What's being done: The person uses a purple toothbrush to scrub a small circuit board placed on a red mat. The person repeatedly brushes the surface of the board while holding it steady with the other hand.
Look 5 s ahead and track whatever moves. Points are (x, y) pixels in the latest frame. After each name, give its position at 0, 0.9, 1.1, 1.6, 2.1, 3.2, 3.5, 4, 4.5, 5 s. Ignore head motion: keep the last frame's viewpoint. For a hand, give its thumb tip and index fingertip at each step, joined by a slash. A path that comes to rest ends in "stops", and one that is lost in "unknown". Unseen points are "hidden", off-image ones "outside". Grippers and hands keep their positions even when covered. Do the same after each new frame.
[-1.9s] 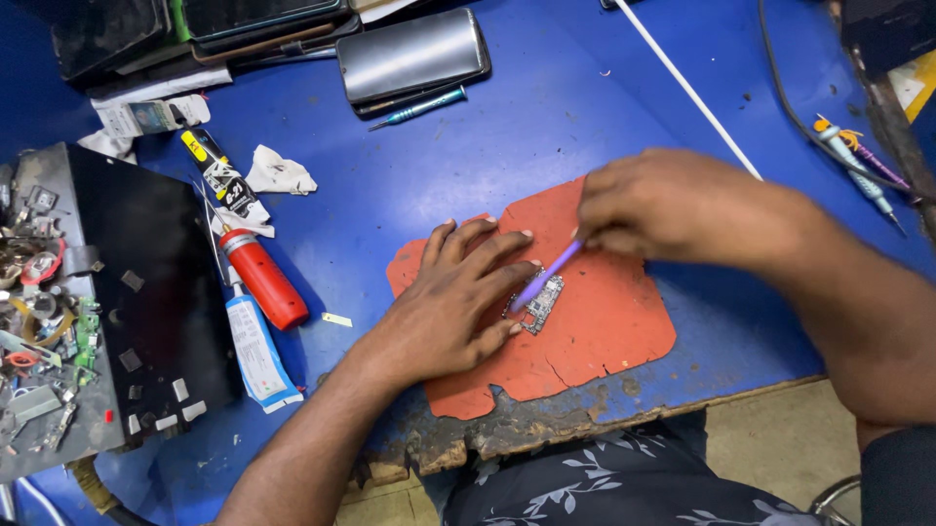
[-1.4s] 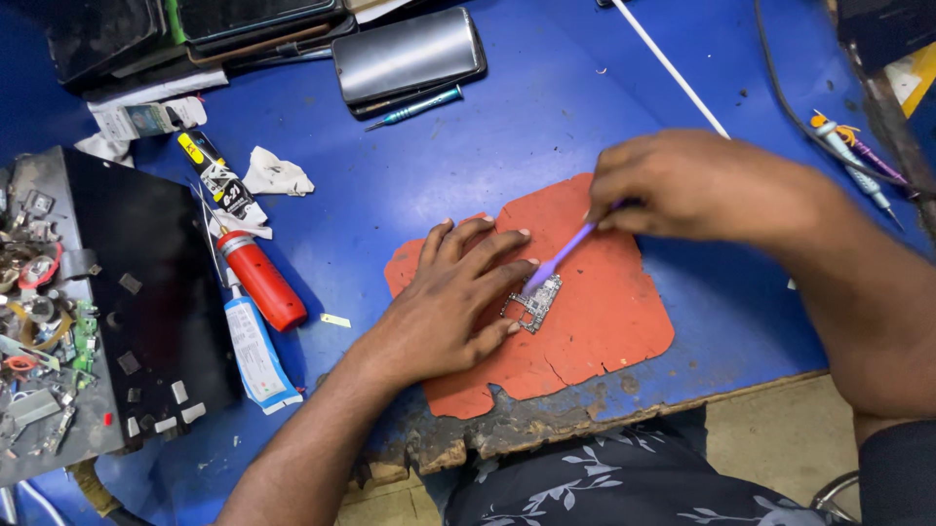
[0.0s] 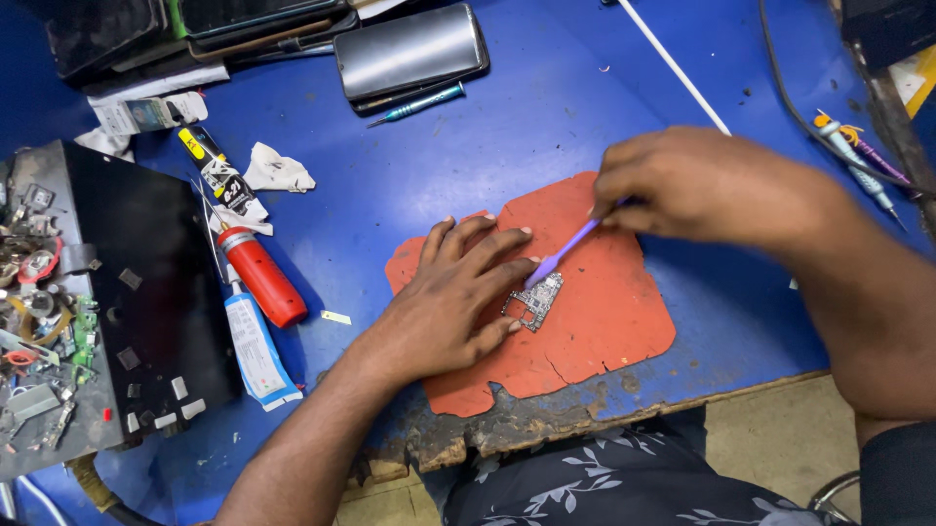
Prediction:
purple toothbrush: (569, 245) (574, 248) (554, 265) (575, 241) (555, 271) (585, 241) (572, 242) (559, 262) stops

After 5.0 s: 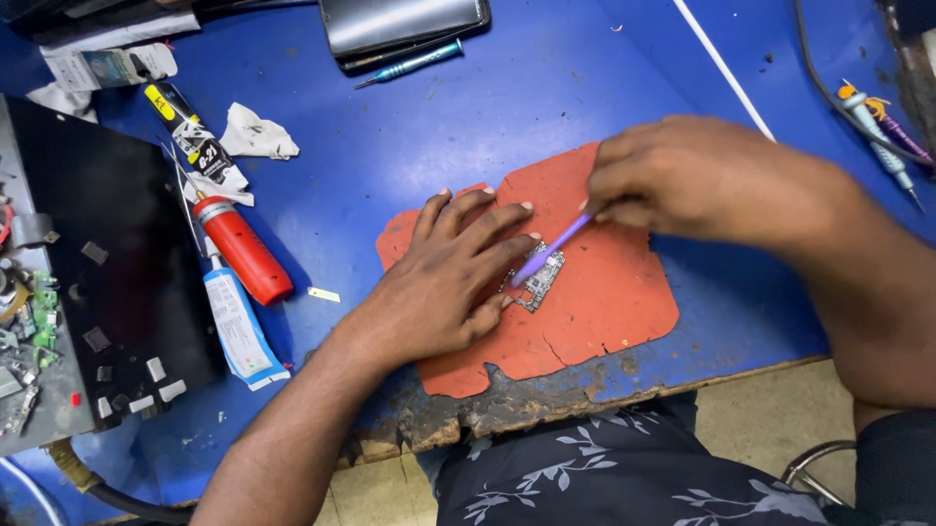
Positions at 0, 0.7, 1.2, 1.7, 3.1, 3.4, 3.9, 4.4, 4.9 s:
purple toothbrush: (562, 240) (548, 244) (572, 224) (551, 247) (570, 231) (564, 238) (557, 238) (582, 226) (555, 255)

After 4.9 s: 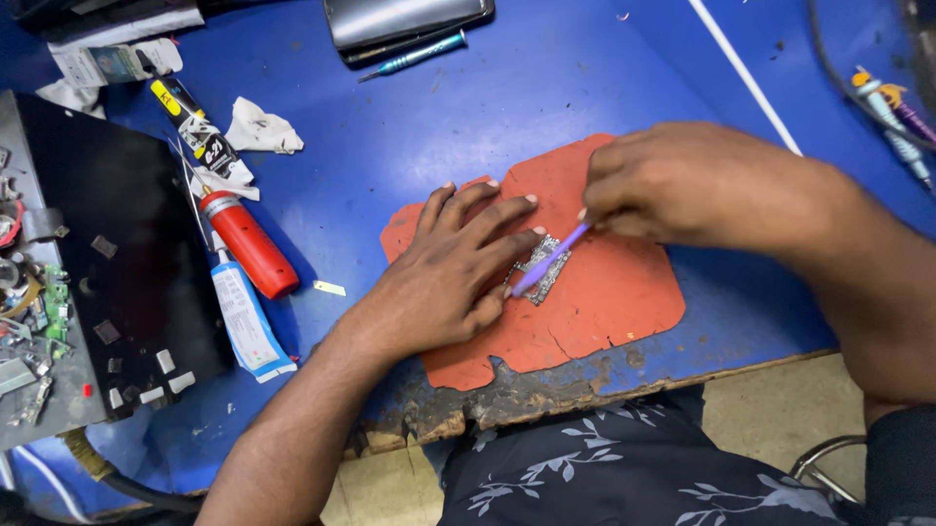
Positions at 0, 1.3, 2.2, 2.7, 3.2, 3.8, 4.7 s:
purple toothbrush: (560, 250) (563, 256) (561, 233) (581, 217) (564, 237) (569, 231) (585, 212)

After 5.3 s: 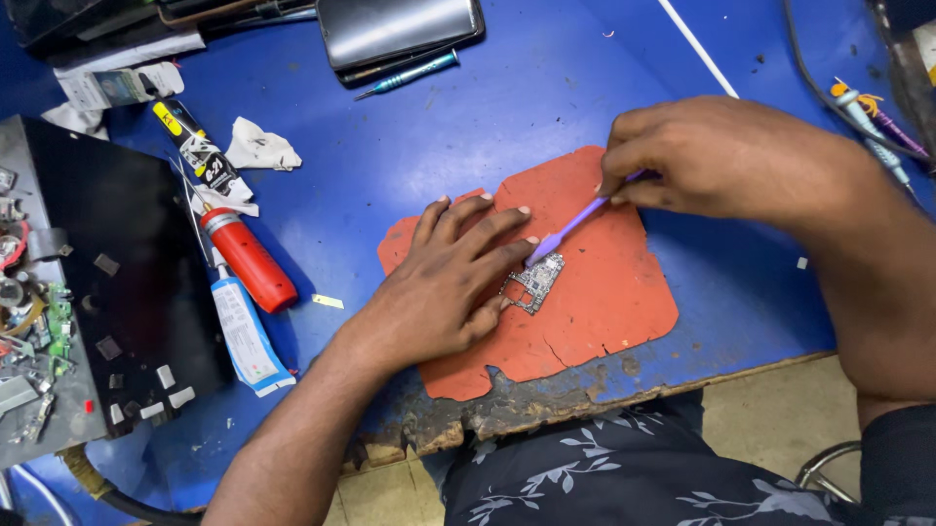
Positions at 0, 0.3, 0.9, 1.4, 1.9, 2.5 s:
purple toothbrush: (575, 224) (572, 226) (558, 250) (571, 235) (580, 245) (569, 263)
right hand: (615, 222)/(599, 205) (611, 221)/(598, 204) (614, 231)/(594, 214) (615, 228)/(602, 206) (625, 228)/(603, 208) (624, 242)/(608, 223)

